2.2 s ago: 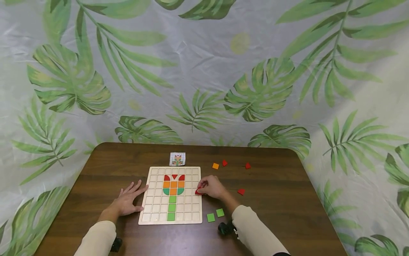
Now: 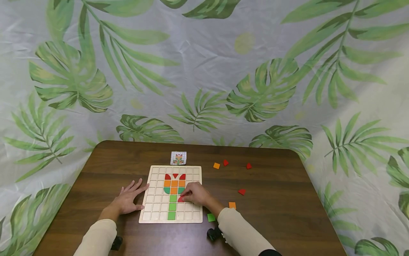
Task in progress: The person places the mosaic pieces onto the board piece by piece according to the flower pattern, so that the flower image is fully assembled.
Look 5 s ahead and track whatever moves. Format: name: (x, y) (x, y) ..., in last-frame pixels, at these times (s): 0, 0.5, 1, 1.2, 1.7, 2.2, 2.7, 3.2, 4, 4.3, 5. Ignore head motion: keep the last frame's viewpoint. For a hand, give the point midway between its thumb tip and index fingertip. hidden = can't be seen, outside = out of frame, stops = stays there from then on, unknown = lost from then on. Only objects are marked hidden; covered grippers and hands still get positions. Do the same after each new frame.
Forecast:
red quarter-circle tile: (242, 191) (242, 191) (242, 191) (242, 191) (243, 191) (243, 190) (243, 190) (242, 189) (215, 196) (203, 199) (189, 207)
right hand: (184, 197) (185, 197) (195, 190) (209, 187) (239, 187) (243, 191) (243, 191) (242, 190) (216, 196) (205, 199) (193, 209)

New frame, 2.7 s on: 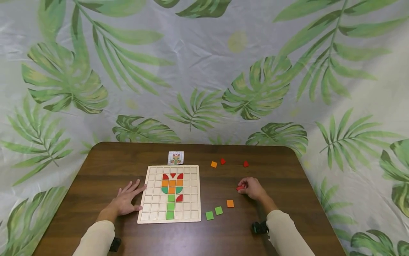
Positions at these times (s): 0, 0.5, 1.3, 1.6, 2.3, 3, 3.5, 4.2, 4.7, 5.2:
red quarter-circle tile: (240, 188) (239, 187) (212, 194) (201, 197) (187, 206) stops
right hand: (241, 189) (240, 188) (214, 194) (203, 197) (191, 208) (190, 207) (189, 205) (189, 205) (198, 199) (221, 197)

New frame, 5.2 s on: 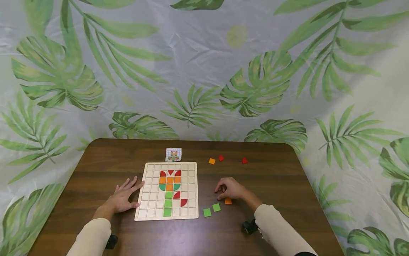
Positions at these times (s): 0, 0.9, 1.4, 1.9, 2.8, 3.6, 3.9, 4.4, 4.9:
orange square tile: (228, 201) (228, 200) (227, 199) (224, 196) (183, 197) (176, 203) stops
right hand: (219, 195) (229, 200) (229, 199) (224, 196) (186, 196) (179, 200) (180, 203) (188, 200) (206, 208)

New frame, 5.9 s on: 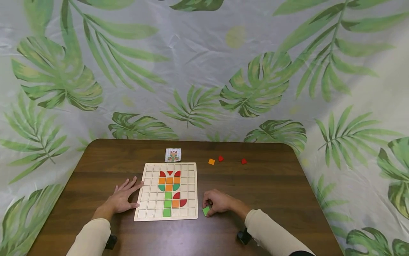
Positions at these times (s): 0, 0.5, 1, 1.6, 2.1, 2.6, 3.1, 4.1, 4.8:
green square tile: (206, 210) (206, 208) (199, 197) (185, 193) stops
right hand: (208, 211) (208, 208) (200, 196) (188, 190) (186, 191) (186, 193) (186, 193) (215, 206) (217, 207)

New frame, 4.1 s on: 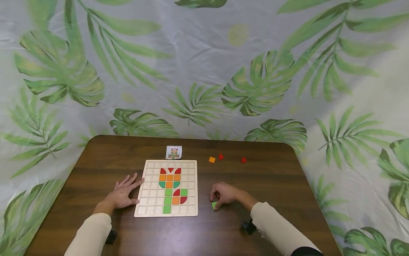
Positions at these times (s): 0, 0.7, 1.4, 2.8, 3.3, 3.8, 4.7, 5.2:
green square tile: (215, 206) (215, 204) (201, 194) (155, 191) (153, 191) stops
right hand: (215, 204) (217, 205) (203, 193) (160, 189) (156, 189) (156, 192) (170, 181) (206, 160)

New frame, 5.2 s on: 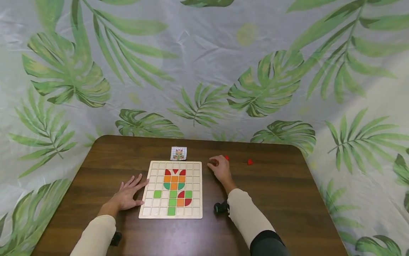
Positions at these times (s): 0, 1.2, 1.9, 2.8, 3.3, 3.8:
red quarter-circle tile: (227, 158) (227, 157) (230, 159) (231, 162) (230, 166) (230, 166)
right hand: (211, 162) (228, 157) (230, 159) (230, 162) (230, 165) (229, 168)

